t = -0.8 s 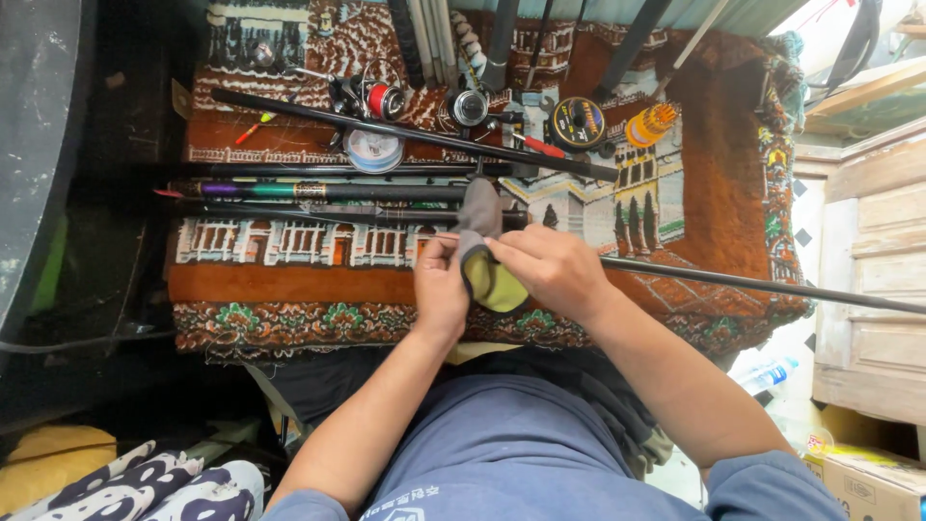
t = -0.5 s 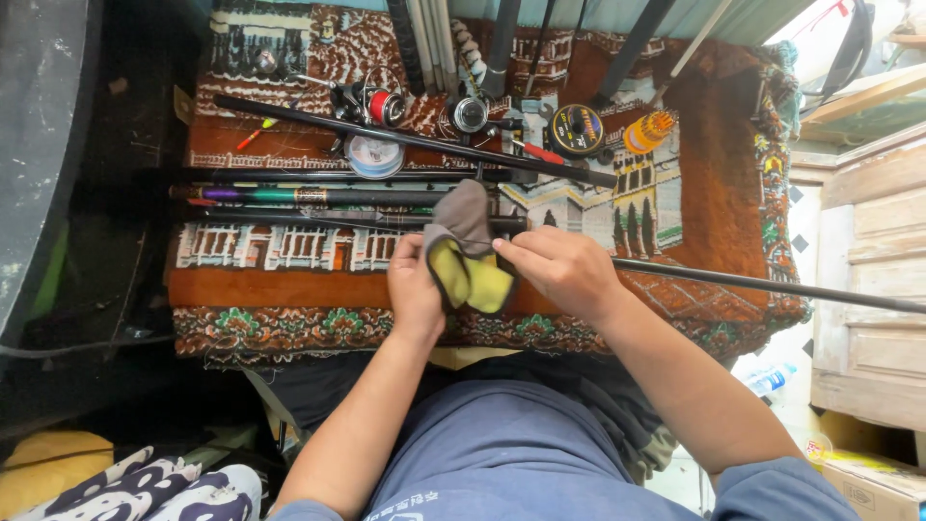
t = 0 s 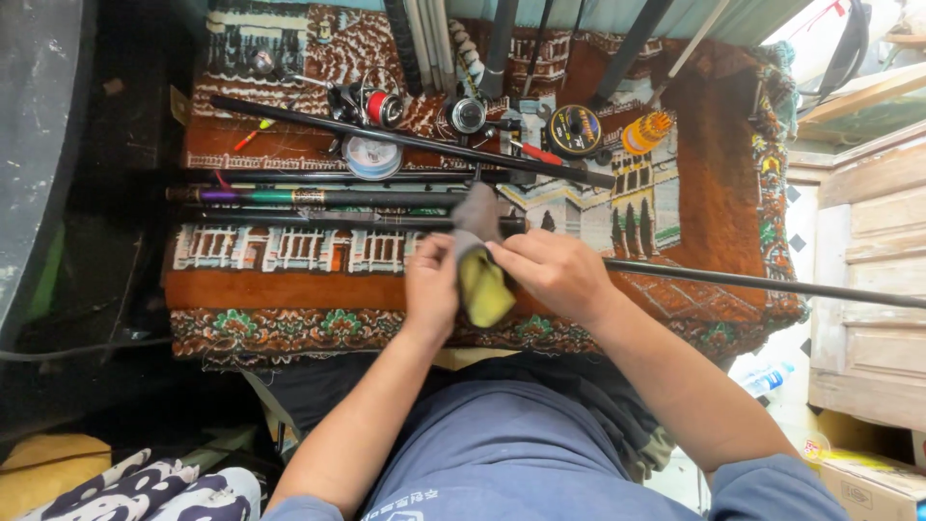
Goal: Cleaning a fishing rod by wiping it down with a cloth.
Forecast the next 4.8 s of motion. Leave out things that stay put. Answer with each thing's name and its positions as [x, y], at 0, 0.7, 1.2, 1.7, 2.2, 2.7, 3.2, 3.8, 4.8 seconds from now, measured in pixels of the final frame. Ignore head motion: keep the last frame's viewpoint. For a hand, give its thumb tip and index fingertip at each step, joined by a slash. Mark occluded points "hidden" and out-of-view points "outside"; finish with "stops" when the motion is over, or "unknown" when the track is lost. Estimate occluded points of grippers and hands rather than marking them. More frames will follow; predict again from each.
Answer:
gray and yellow cloth: [480, 255] [458, 250] [481, 252] [458, 244] [486, 252] [490, 252] [488, 253] [450, 248] [469, 251]
left hand: [458, 237]/[458, 247] [432, 233]/[433, 243] [452, 237]/[451, 246] [427, 229]/[428, 240] [465, 246]/[468, 250] [481, 251]/[483, 247] [476, 253]/[478, 246] [411, 237]/[414, 236] [439, 238]/[441, 244]

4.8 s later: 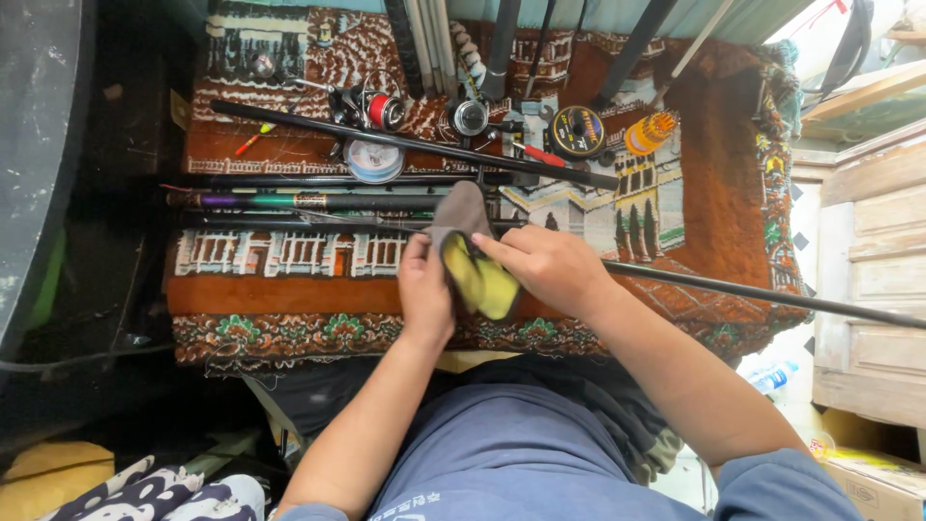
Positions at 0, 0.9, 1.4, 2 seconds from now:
gray and yellow cloth: [469, 252] [470, 253] [483, 250] [490, 250]
left hand: [439, 238]/[441, 244] [445, 239]/[444, 240] [466, 245]/[466, 241] [474, 254]/[477, 246]

